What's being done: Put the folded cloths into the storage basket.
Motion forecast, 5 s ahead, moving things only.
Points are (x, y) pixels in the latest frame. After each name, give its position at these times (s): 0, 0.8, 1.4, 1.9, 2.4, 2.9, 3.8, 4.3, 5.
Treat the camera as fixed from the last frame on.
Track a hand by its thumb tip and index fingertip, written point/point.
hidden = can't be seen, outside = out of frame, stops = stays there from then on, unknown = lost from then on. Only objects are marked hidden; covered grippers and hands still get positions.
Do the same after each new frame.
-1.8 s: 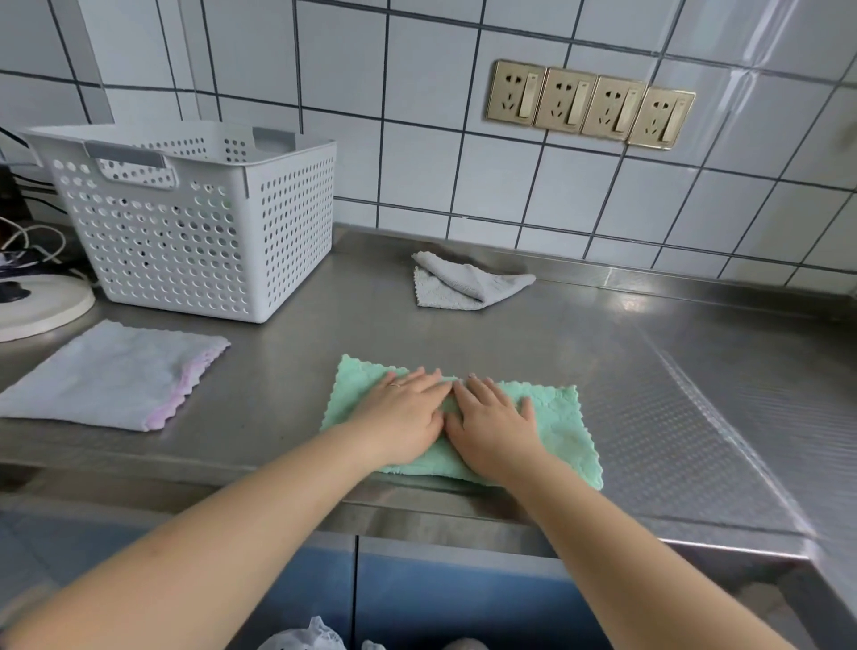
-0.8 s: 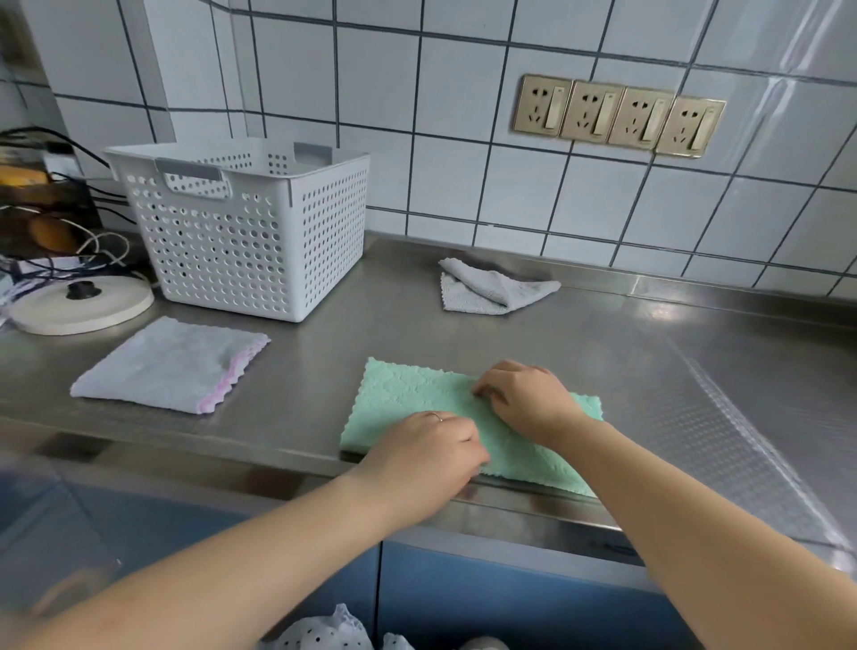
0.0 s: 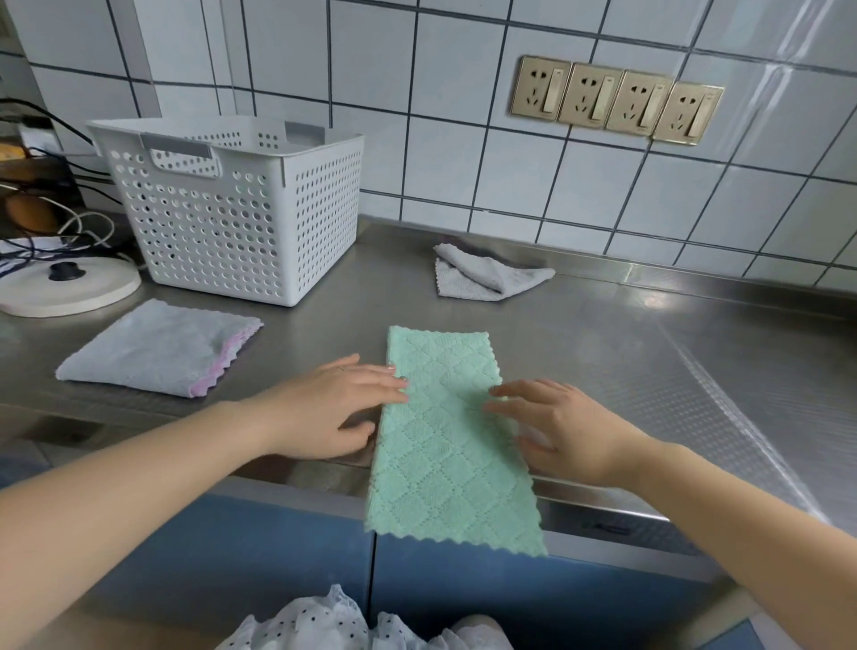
mint green cloth: (449, 432) (451, 391) (447, 367) (447, 370) (448, 364) (463, 375) (445, 367) (422, 358) (197, 335)
left hand: (374, 423)/(412, 397) (406, 404)/(415, 399) (410, 353)/(413, 341) (396, 329)/(386, 309) (396, 330)/(397, 327) (463, 348)/(447, 346) (399, 344)/(383, 317) (378, 336)/(384, 309) (117, 309)/(134, 277)
right hand: (517, 435)/(484, 406) (507, 394)/(526, 427) (483, 345)/(492, 365) (481, 339)/(492, 323) (480, 326)/(487, 326) (475, 331)/(485, 318) (523, 346)/(518, 329) (462, 362)/(455, 349) (213, 330)/(212, 315)

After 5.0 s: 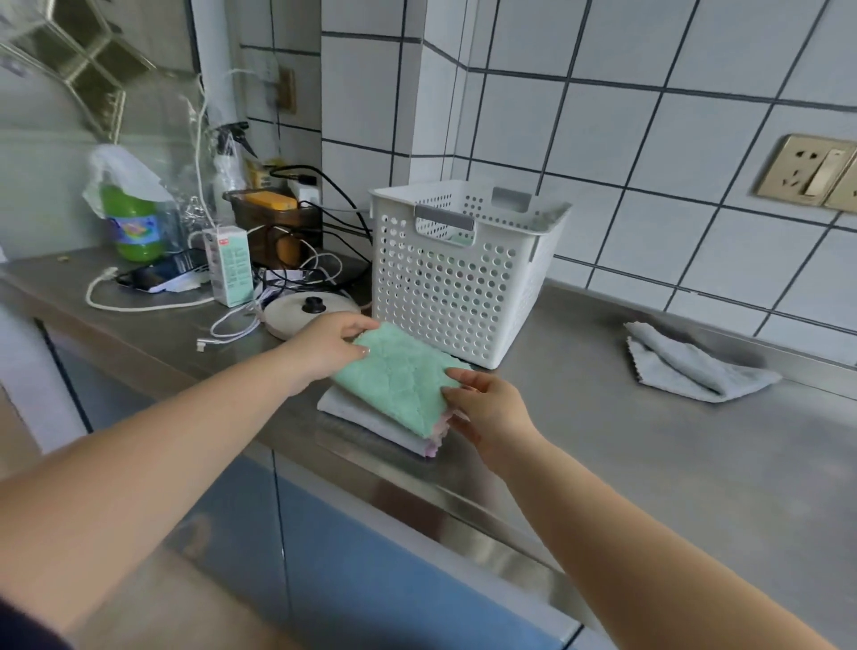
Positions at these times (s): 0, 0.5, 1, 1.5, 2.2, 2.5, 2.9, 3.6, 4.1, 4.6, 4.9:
mint green cloth: (399, 378) (394, 390) (406, 395) (390, 383) stops
gray patterned cloth: (690, 367) (690, 367) (690, 367) (690, 367) (696, 365) (697, 366) (701, 359) (753, 382) (759, 395) (766, 316) (752, 298)
left hand: (365, 353)/(380, 325) (383, 347)/(398, 323) (404, 381)/(400, 348) (572, 379)/(581, 374) (653, 380)/(647, 379) (642, 363)/(646, 364) (668, 354)/(688, 348) (756, 297)/(780, 263) (789, 250)/(801, 252) (679, 175)/(676, 179) (664, 167)/(664, 175)
right hand: (445, 391)/(443, 375) (436, 376)/(441, 349) (404, 398)/(440, 370) (619, 403)/(632, 393) (671, 389)/(660, 379) (685, 384)/(660, 380) (694, 371)/(678, 339) (823, 307)/(814, 289) outside outside outside

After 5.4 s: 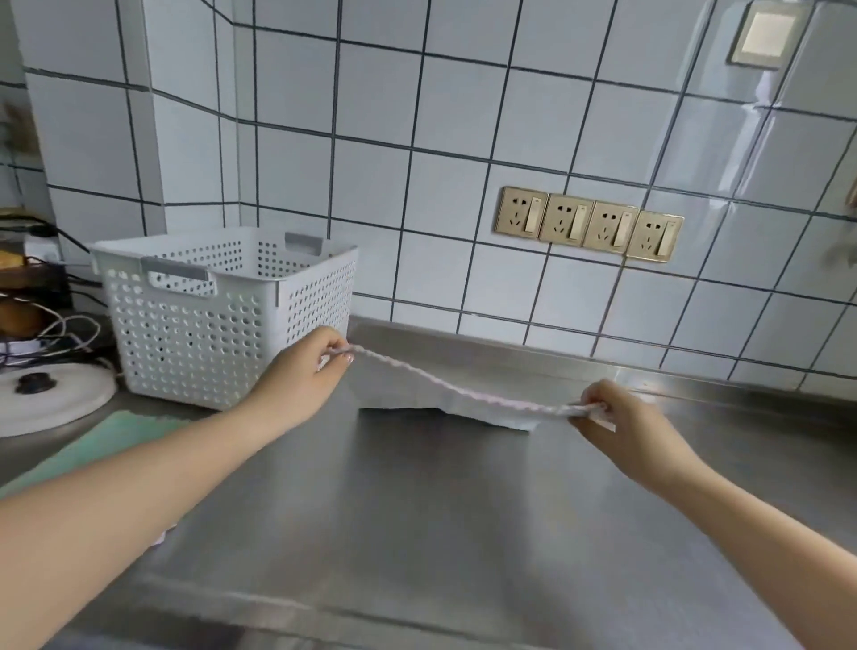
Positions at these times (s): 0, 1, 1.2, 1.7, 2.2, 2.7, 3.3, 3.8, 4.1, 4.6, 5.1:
gray patterned cloth: (449, 398) (443, 549) (441, 544) (445, 548) (438, 550) (454, 556) (447, 581) (430, 597) (435, 586) (431, 529) (433, 533)
left hand: (346, 353)/(349, 357) (332, 467)/(331, 414) (344, 466)/(337, 410) (371, 461)/(374, 425) (412, 529)/(403, 477) (426, 565)/(434, 529) (358, 602)/(370, 600) outside/(396, 589) (346, 639)/(393, 616) (385, 507)/(376, 443) (388, 513)/(384, 510)
right hand: (571, 419)/(586, 417) (558, 518)/(567, 496) (556, 519)/(562, 498) (534, 494)/(530, 473) (443, 543)/(467, 497) (490, 523)/(488, 495) (495, 532)/(461, 530) outside/(468, 600) outside/(484, 645) (481, 506)/(493, 539) (483, 514)/(487, 520)

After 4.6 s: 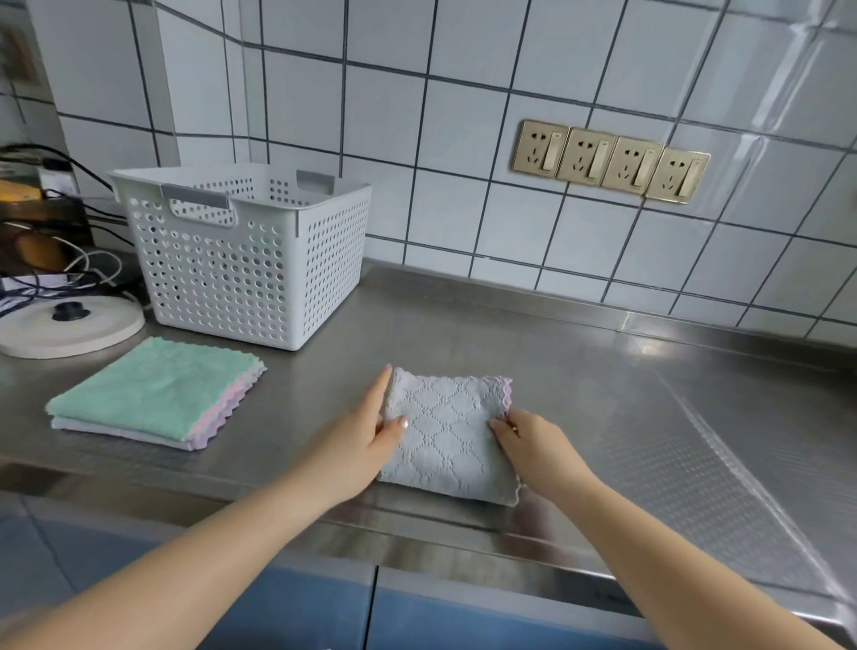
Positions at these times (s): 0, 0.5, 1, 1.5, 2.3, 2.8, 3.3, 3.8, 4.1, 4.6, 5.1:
mint green cloth: (158, 387) (158, 387) (158, 387) (158, 387) (158, 387) (158, 387) (158, 387) (158, 387) (158, 387) (124, 421) (329, 404)
gray patterned cloth: (449, 436) (448, 443) (446, 424) (442, 438) (370, 415) (160, 359) (176, 376) (177, 389) (184, 385) (168, 376) (338, 364)
gray cloth with purple edge: (127, 434) (127, 434) (127, 434) (127, 434) (127, 434) (127, 434) (127, 434) (127, 434) (127, 434) (122, 434) (328, 417)
left hand: (407, 413)/(398, 359) (408, 423)/(404, 423) (425, 433)/(436, 403) (427, 437)/(415, 392) (327, 389)/(342, 358) (112, 344)/(130, 313) (129, 354)/(139, 325) (178, 364)/(185, 330) (182, 364)/(180, 329) (134, 353)/(90, 372) (288, 370)/(296, 362)
right hand: (493, 419)/(504, 446) (495, 428)/(498, 433) (441, 440)/(435, 420) (443, 444)/(465, 408) (408, 424)/(412, 393) (210, 354)/(223, 329) (225, 371)/(247, 345) (182, 375)/(216, 344) (180, 373)/(225, 344) (207, 370)/(239, 361) (376, 356)/(370, 367)

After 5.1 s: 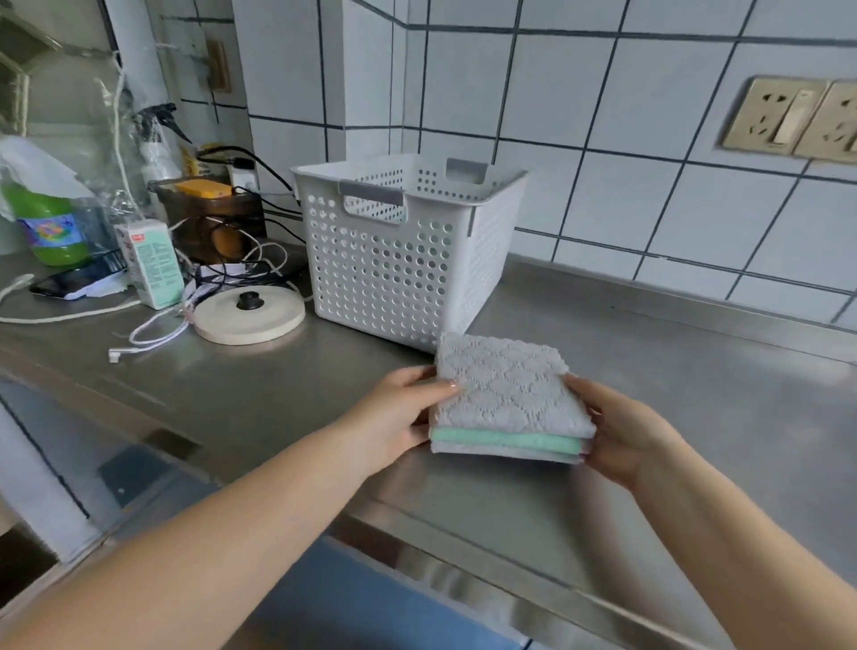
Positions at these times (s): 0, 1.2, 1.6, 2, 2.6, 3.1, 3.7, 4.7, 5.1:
mint green cloth: (509, 438) (646, 107) (436, 97) (422, 166) (424, 211) (436, 229) (411, 199) (431, 221) (428, 224)
gray patterned cloth: (509, 386) (592, 164) (463, 131) (450, 184) (442, 221) (448, 232) (442, 243) (429, 222) (430, 209)
left hand: (458, 388)/(463, 378) (550, 132)/(538, 125) (417, 103)/(418, 103) (415, 161)/(420, 160) (416, 198)/(423, 197) (445, 205)/(445, 200) (437, 157)/(448, 165) (411, 239)/(410, 253) (405, 237)/(416, 199)
right hand: (555, 382)/(543, 392) (661, 126)/(679, 113) (497, 112)/(504, 107) (479, 179)/(475, 171) (468, 222)/(468, 221) (472, 220)/(475, 247) (461, 207)/(467, 238) (449, 212)/(455, 236) (413, 233)/(427, 201)

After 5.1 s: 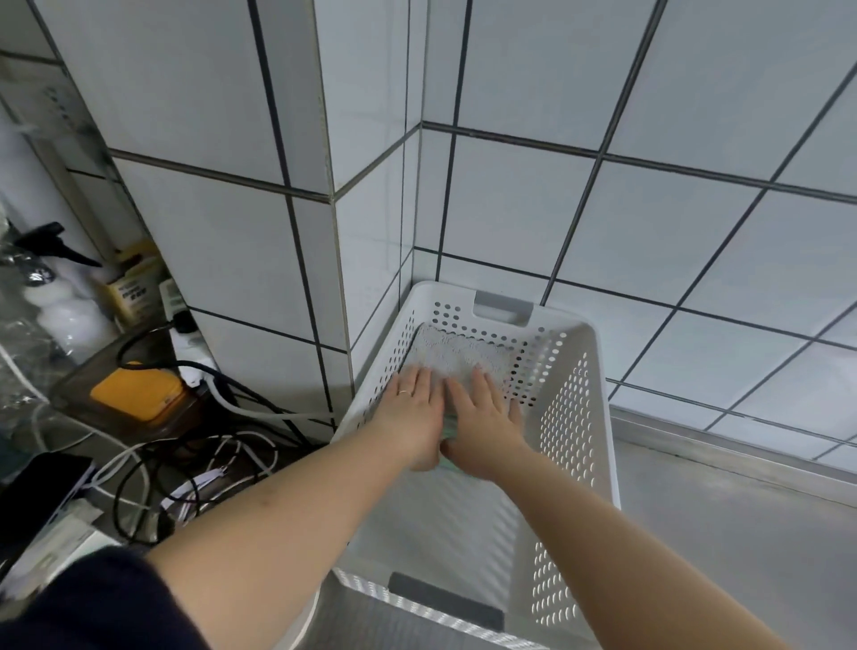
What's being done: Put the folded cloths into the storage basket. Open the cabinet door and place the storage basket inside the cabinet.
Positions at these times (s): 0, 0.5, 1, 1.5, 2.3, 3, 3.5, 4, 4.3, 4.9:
left hand: (433, 439)/(438, 366) (448, 424)/(440, 383) (456, 425)/(461, 393) (385, 626)/(419, 584) unknown
right hand: (442, 433)/(453, 367) (458, 417)/(457, 361) (535, 439)/(531, 382) outside/(509, 639) unknown

